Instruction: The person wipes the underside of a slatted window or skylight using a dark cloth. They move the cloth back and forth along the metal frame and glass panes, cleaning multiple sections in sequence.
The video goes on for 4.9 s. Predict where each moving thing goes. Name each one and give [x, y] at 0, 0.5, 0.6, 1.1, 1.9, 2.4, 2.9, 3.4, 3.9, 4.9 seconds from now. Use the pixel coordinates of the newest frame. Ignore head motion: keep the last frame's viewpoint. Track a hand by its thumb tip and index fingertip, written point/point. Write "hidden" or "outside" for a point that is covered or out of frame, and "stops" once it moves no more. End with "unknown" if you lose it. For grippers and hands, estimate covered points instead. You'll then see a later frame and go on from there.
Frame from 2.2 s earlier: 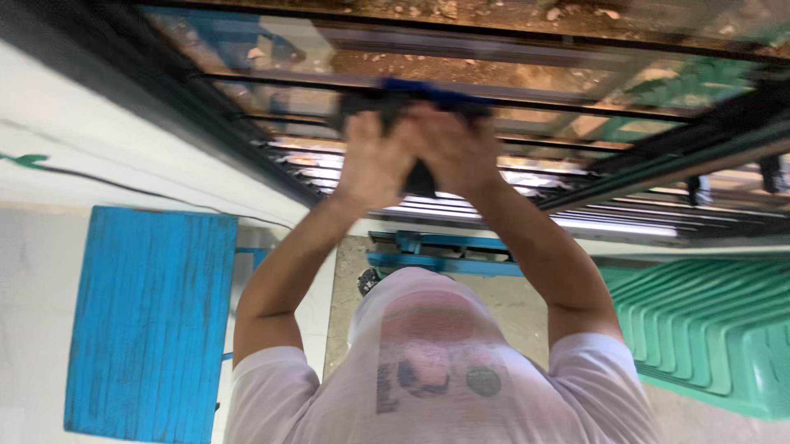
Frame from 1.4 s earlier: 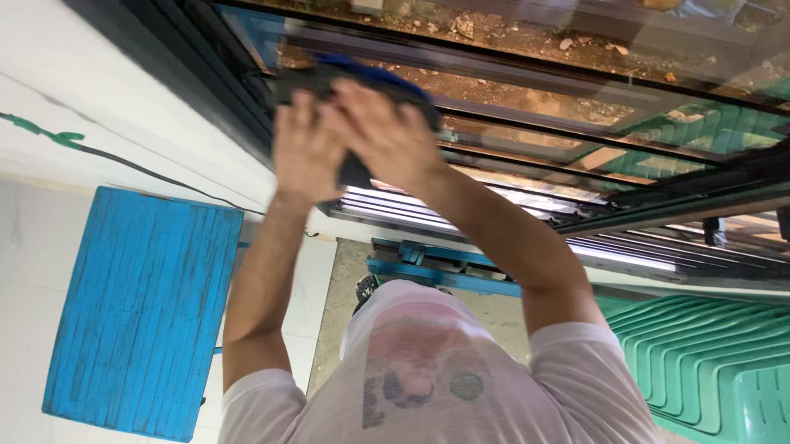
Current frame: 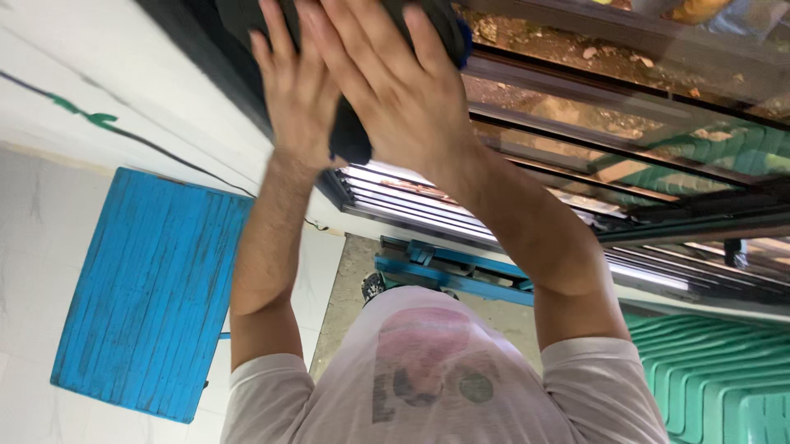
dark grey and blue cloth: [346, 43] [521, 215] [549, 221] [370, 166] [565, 213] [361, 136] [567, 196] [445, 141] [500, 149] [384, 108]
left hand: [363, 127]/[341, 44] [492, 249]/[507, 230] [518, 246]/[535, 227] [374, 199]/[364, 169] [545, 235]/[562, 220] [372, 177]/[356, 139] [546, 219]/[571, 205] [413, 170]/[424, 146] [471, 185]/[484, 158] [400, 158]/[373, 104]
right hand: [348, 89]/[331, 16] [518, 239]/[521, 224] [541, 242]/[547, 225] [379, 200]/[368, 166] [564, 237]/[578, 215] [364, 147]/[337, 123] [570, 220]/[584, 201] [441, 168]/[428, 146] [511, 186]/[501, 160] [401, 135]/[381, 103]

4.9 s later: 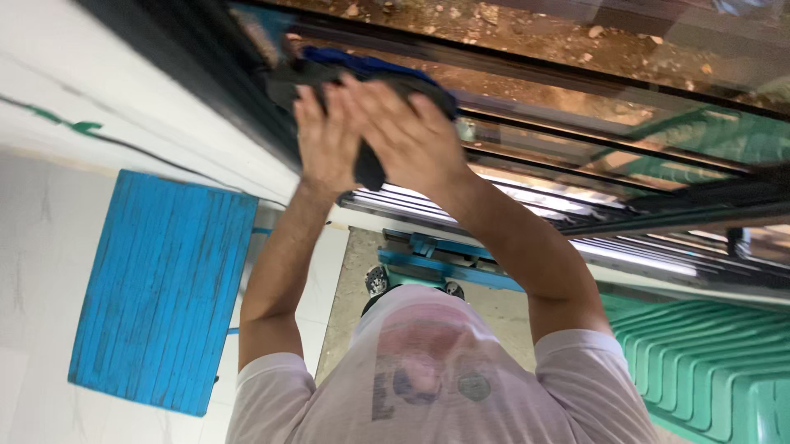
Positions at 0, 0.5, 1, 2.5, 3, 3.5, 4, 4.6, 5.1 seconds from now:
dark grey and blue cloth: [360, 99] [665, 163] [360, 51] [472, 196] [470, 183] [419, 167] [553, 205] [396, 164] [567, 210]
left hand: [382, 150]/[351, 95] [617, 200]/[673, 168] [367, 116]/[329, 54] [442, 230]/[444, 220] [438, 224]/[455, 193] [402, 213]/[407, 174] [522, 229]/[544, 212] [382, 220]/[393, 172] [534, 237]/[559, 216]
right hand: [377, 126]/[354, 94] [668, 168]/[709, 157] [364, 94]/[344, 38] [470, 228]/[474, 221] [469, 204]/[464, 192] [415, 189]/[413, 170] [547, 221]/[570, 204] [404, 184]/[395, 161] [569, 223]/[586, 208]

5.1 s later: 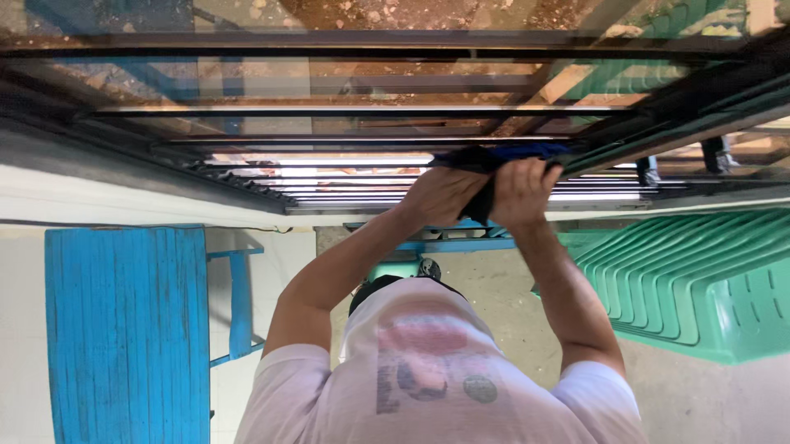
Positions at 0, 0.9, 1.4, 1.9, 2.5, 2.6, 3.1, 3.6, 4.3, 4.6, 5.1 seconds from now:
dark grey and blue cloth: [494, 166] [475, 151] [363, 135] [409, 132] [376, 120] [289, 115] [448, 106] [438, 69] [528, 38] [617, 57] [312, 162]
left hand: [469, 201]/[487, 175] [457, 190]/[480, 162] [353, 180]/[350, 150] [406, 176]/[409, 139] [361, 179]/[362, 141] [310, 176]/[270, 122] [424, 157]/[445, 117] [388, 143]/[415, 95] [458, 132]/[499, 69] [530, 144]/[580, 82] [322, 192]/[306, 172]
right hand: [500, 179]/[511, 160] [492, 178]/[502, 151] [367, 159]/[349, 141] [423, 162]/[417, 143] [381, 151]/[360, 128] [310, 156]/[274, 117] [442, 147]/[446, 104] [446, 89]/[464, 42] [548, 81]/[591, 27] [595, 88]/[666, 64] [319, 188]/[306, 171]

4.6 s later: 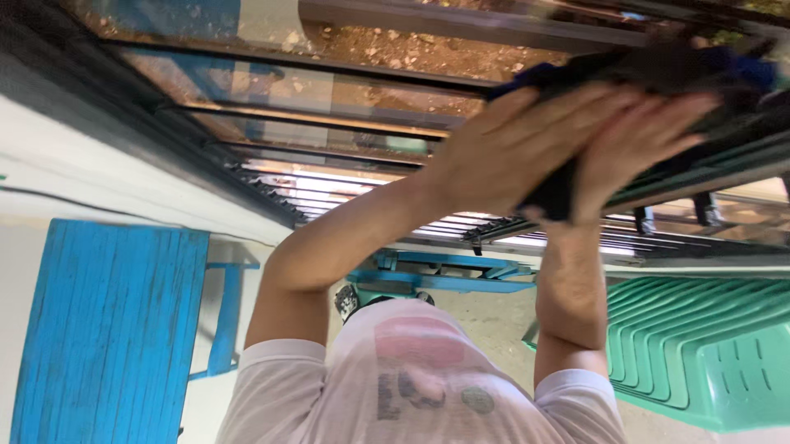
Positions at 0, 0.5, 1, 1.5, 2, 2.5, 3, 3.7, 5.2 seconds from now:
dark grey and blue cloth: [630, 99] [332, 170] [517, 198] [340, 166] [384, 185] [466, 200] [335, 180] [471, 179] [283, 113]
left hand: [549, 166]/[597, 115] [336, 200]/[325, 180] [485, 222]/[504, 207] [330, 210]/[329, 176] [380, 203]/[379, 179] [434, 227]/[445, 209] [336, 217]/[334, 186] [446, 208]/[463, 187] [303, 166]/[261, 116]
right hand: [606, 127]/[672, 112] [336, 195]/[327, 177] [502, 219]/[510, 202] [337, 194]/[330, 171] [396, 205]/[390, 195] [465, 223]/[470, 223] [356, 198]/[338, 180] [470, 205]/[475, 184] [284, 143]/[254, 108]

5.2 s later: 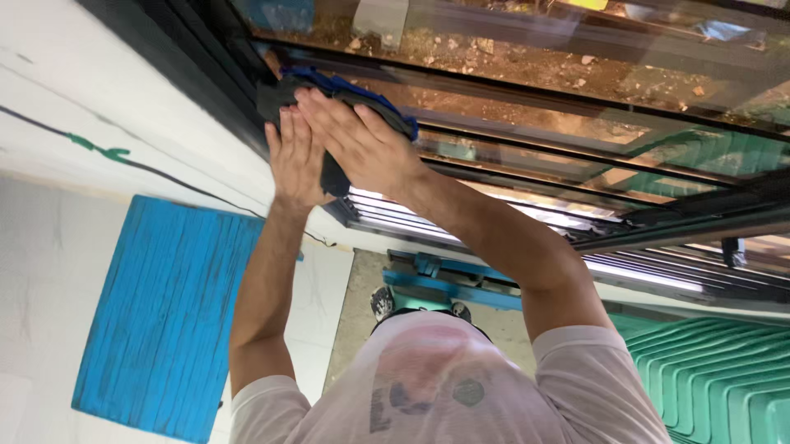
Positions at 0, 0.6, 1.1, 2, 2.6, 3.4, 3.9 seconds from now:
dark grey and blue cloth: [336, 111] [661, 158] [321, 46] [662, 34] [396, 136] [471, 242] [427, 251]
left hand: [347, 164]/[315, 113] [623, 203]/[681, 169] [344, 110]/[289, 27] [560, 112]/[632, 28] [389, 162]/[371, 130] [447, 273]/[468, 228] [409, 270]/[421, 234]
right hand: [334, 139]/[312, 103] [631, 181]/[688, 160] [322, 83]/[295, 10] [629, 54]/[687, 3] [413, 185]/[393, 135] [594, 278]/[640, 256] [747, 225]/outside

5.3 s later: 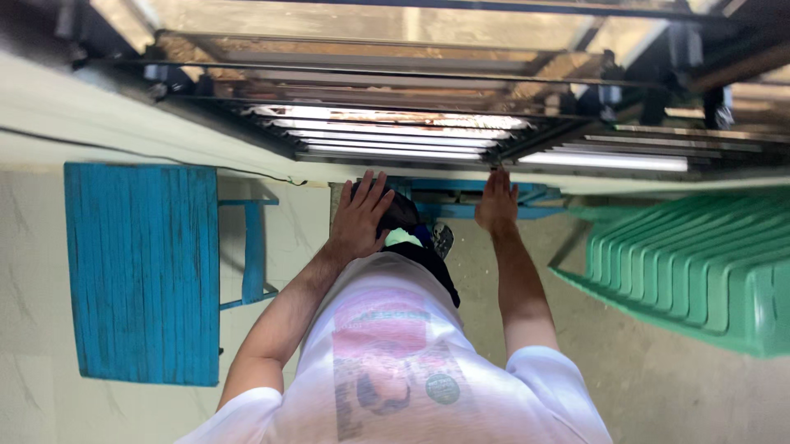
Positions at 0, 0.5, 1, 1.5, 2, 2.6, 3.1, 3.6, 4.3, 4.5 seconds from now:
dark grey and blue cloth: [393, 215] [391, 210] [395, 210] [361, 226] [316, 171] [466, 176] [292, 155] [489, 173] [402, 143] [461, 148]
left hand: [386, 231]/[391, 191] [381, 213]/[380, 175] [382, 206]/[378, 176] [364, 235]/[366, 202] [306, 167]/[313, 139] [461, 169]/[472, 136] [294, 160]/[270, 129] [483, 178]/[488, 147] [223, 152]/[224, 144] [226, 138]/[228, 136]
right hand: [478, 203]/[495, 169] [436, 204]/[436, 180] [431, 189]/[437, 154] [380, 249]/[378, 214] [332, 153]/[308, 128] [482, 182]/[477, 140] [310, 161]/[291, 128] [493, 186]/[488, 147] [407, 151]/[423, 149] [459, 141]/[478, 163]

